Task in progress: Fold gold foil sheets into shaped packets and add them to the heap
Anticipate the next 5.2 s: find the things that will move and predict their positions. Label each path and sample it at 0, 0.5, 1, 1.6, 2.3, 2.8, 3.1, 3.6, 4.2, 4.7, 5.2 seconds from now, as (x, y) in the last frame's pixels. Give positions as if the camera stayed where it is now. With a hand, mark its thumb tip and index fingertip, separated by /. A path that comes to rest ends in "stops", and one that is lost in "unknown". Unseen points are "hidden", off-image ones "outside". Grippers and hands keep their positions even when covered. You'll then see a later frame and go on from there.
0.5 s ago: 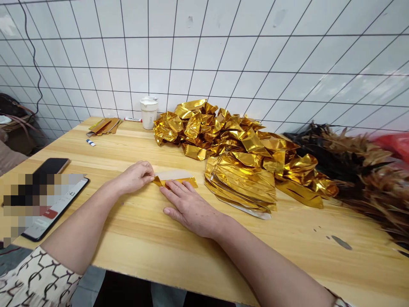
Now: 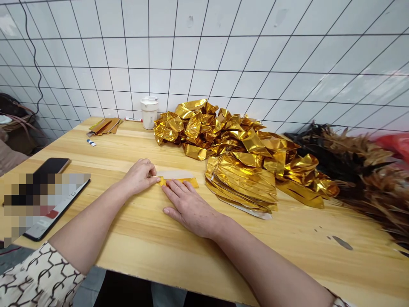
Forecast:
gold foil sheet: (175, 178) (175, 178) (177, 179) (176, 179) (174, 182) (176, 185) (178, 186) (179, 186) (178, 185) stops
left hand: (157, 178)/(154, 178) (152, 174)/(152, 176) (159, 183)/(159, 188) (162, 181)/(160, 186) (163, 186)/(160, 187) (169, 190)/(167, 191) (174, 195)/(173, 190) (179, 205)/(181, 192) (180, 205)/(181, 193) (179, 206)/(182, 191) (179, 208)/(184, 193)
right hand: (161, 208)/(160, 187) (161, 208)/(159, 188) (161, 208)/(160, 187) (161, 208)/(160, 189) (173, 203)/(174, 191) (188, 198)/(184, 198) (194, 194)/(188, 197) (197, 195)/(189, 199) (196, 194)/(191, 201) (190, 185)/(190, 191) (187, 184)/(192, 188)

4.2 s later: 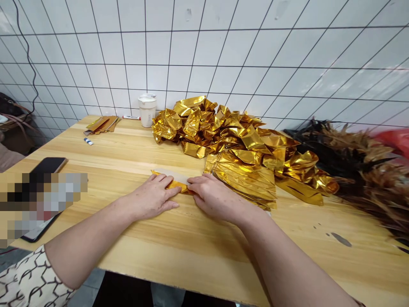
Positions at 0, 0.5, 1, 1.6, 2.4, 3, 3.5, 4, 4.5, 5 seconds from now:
left hand: (178, 203)/(180, 191) (177, 205)/(181, 189) (178, 207)/(183, 191) (177, 206)/(182, 192) (182, 211)/(181, 191) (168, 188)/(173, 184) (157, 181)/(160, 183) (158, 181)/(160, 183) (157, 179)/(158, 174) (157, 180)/(163, 175)
right hand: (195, 192)/(190, 199) (189, 183)/(189, 189) (186, 182)/(190, 186) (188, 181)/(192, 184) (183, 183)/(183, 186) (183, 180)/(182, 184) (179, 186)/(181, 184) (180, 185)/(181, 185) (183, 181)/(184, 177) (184, 182)/(181, 178)

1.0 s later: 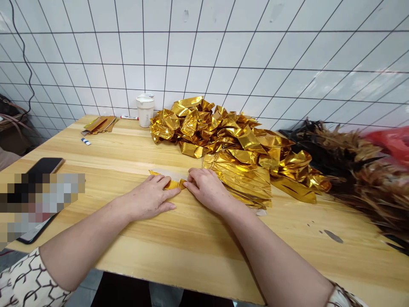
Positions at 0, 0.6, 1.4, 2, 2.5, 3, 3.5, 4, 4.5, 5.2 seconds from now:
left hand: (176, 206)/(180, 190) (175, 206)/(180, 192) (180, 210)/(179, 191) (166, 188)/(171, 184) (156, 181)/(158, 183) (156, 181)/(158, 183) (155, 179)/(156, 174) (155, 180)/(161, 175) (159, 182)/(162, 185) (167, 187)/(169, 184)
right hand: (183, 181)/(188, 186) (185, 181)/(190, 184) (181, 183)/(181, 186) (181, 180)/(180, 184) (176, 185)/(179, 184) (178, 185)/(179, 184) (181, 181)/(182, 176) (182, 181)/(179, 178) (180, 186)/(178, 189) (174, 187)/(170, 183)

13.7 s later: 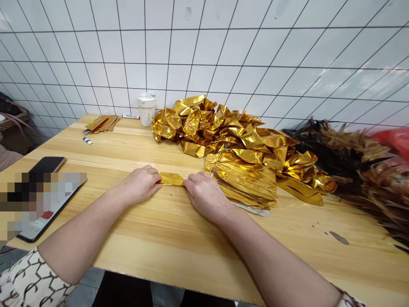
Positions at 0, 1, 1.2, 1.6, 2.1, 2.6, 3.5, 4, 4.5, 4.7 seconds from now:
left hand: (159, 182)/(158, 185) (160, 179)/(158, 184) (166, 181)/(163, 185) (172, 184)/(168, 191) (160, 176)/(160, 181) (156, 173)/(156, 179) (170, 184)/(167, 190) (156, 173)/(158, 177) (148, 172)/(160, 171) (149, 171)/(160, 170)
right hand: (187, 185)/(184, 189) (181, 182)/(181, 185) (181, 182)/(180, 186) (173, 187)/(175, 191) (181, 179)/(181, 187) (186, 175)/(190, 185) (174, 186)/(178, 191) (183, 177)/(184, 187) (187, 173)/(183, 180) (188, 171)/(181, 176)

